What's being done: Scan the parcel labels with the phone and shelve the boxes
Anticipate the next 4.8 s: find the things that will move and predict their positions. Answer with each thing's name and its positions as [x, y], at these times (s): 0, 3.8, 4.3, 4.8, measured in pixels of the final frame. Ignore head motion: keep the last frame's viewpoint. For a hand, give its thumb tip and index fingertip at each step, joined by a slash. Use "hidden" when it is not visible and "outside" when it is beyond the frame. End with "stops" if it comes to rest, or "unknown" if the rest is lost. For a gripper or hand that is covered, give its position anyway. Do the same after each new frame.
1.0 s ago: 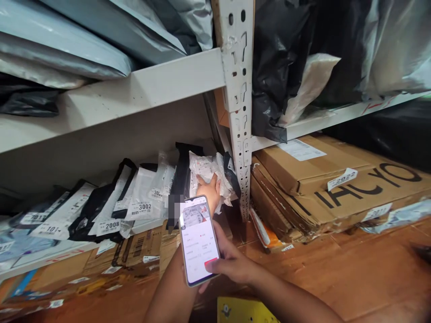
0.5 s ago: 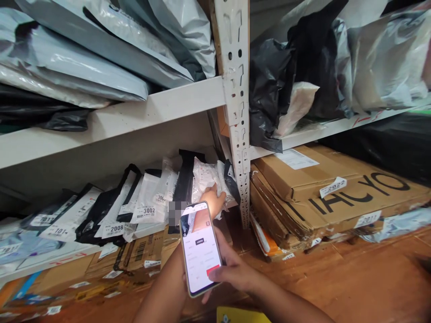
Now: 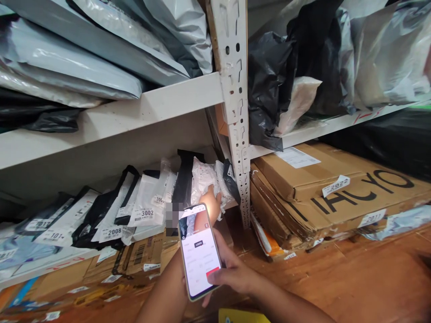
smartphone: [199, 251] [219, 205] [219, 205] [214, 214]
right hand: [206, 288]/[201, 230] [226, 205]/[220, 192] [226, 206]/[220, 191] [218, 235]/[216, 200]

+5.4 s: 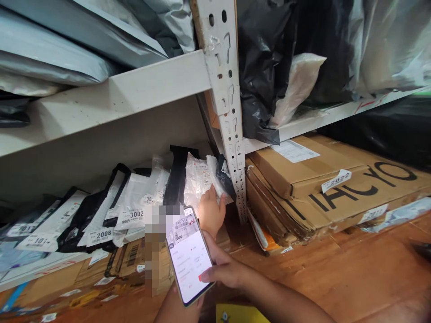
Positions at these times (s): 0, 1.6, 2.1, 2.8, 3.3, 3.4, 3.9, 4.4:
smartphone: [189, 256] [228, 217] [242, 209] [217, 214] [217, 212] stops
small white plastic mailer: [215, 176] hidden [206, 188] hidden hidden hidden [205, 174] [204, 174]
right hand: [200, 287]/[191, 237] [235, 231]/[232, 202] [259, 200]/[243, 190] [233, 195]/[214, 197] stops

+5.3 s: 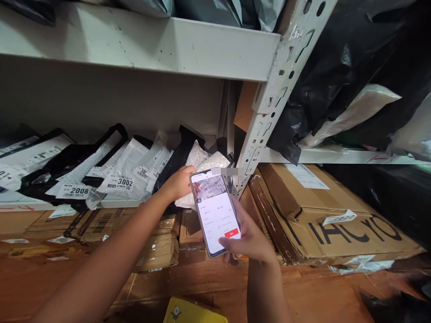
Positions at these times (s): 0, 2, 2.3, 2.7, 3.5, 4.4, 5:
smartphone: [215, 212] [223, 212] [223, 213] [221, 217] [219, 220] [215, 227] [188, 257]
small white plastic mailer: [207, 168] hidden hidden [203, 171] [202, 175] [204, 174] [203, 182]
right hand: [217, 247]/[219, 196] [223, 248]/[225, 196] [224, 250]/[226, 195] [222, 255]/[224, 197] [226, 264]/[225, 205] [221, 262]/[220, 211] [204, 295]/[192, 234]

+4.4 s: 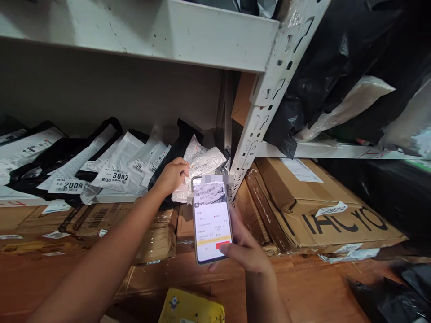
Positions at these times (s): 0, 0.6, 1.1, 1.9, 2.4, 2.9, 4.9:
smartphone: [212, 219] [185, 248] [186, 248] [186, 246] [185, 248] [188, 249] [226, 214]
small white plastic mailer: [201, 169] [200, 176] [199, 176] [202, 173] [203, 172] [209, 164] [207, 169]
small dark plastic mailer: hidden [224, 174] [224, 174] [224, 174] [224, 174] [224, 174] [216, 167]
left hand: [182, 174]/[187, 178] [180, 170]/[182, 168] [178, 173]/[183, 171] [180, 177]/[189, 181] [184, 180]/[190, 183] [211, 183]/[215, 182] [207, 182]/[204, 184]
right hand: [218, 252]/[217, 204] [201, 284]/[189, 227] [202, 283]/[189, 228] [200, 283]/[188, 228] [200, 284]/[188, 229] [203, 317]/[192, 225] [246, 209]/[229, 195]

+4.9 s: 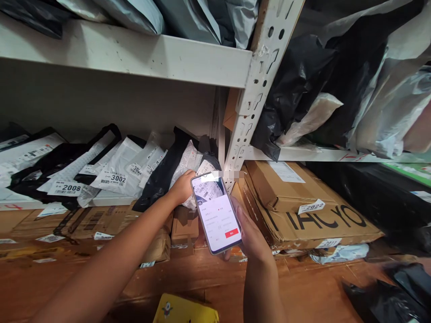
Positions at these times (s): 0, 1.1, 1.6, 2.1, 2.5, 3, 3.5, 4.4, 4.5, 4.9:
smartphone: [216, 213] [211, 216] [207, 214] [209, 213] [192, 231] [204, 227] [156, 282] outside outside outside
small dark plastic mailer: [209, 170] hidden [209, 168] [213, 171] [215, 174] [220, 173] stops
right hand: [234, 207]/[220, 195] [214, 227]/[224, 200] [206, 232]/[213, 204] [209, 243]/[218, 203] [196, 266]/[203, 212] [208, 267]/[211, 215] [156, 303]/[164, 266] [192, 320]/[200, 308] [197, 317]/[203, 304] outside

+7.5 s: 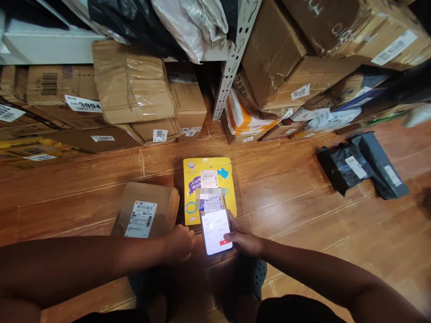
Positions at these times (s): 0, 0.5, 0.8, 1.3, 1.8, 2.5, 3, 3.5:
smartphone: [215, 223] [214, 222] [216, 220] [215, 239] [168, 241] [139, 233] [143, 231] [149, 229]
small brown cardboard box: [145, 216] [145, 216] [145, 216] [153, 216] [153, 190] stops
left hand: [189, 254]/[187, 249] [186, 249]/[181, 246] [172, 252]/[182, 235] [147, 249]/[144, 214] [134, 212]/[128, 207] [126, 215]/[125, 214] [127, 214]/[126, 213] [124, 212]/[125, 210]
right hand: [224, 240]/[217, 213] [222, 250]/[215, 213] [223, 248]/[218, 211] [230, 264]/[213, 221] [176, 272]/[170, 228] [140, 263]/[148, 225] [144, 266]/[149, 224] [154, 261]/[152, 222]

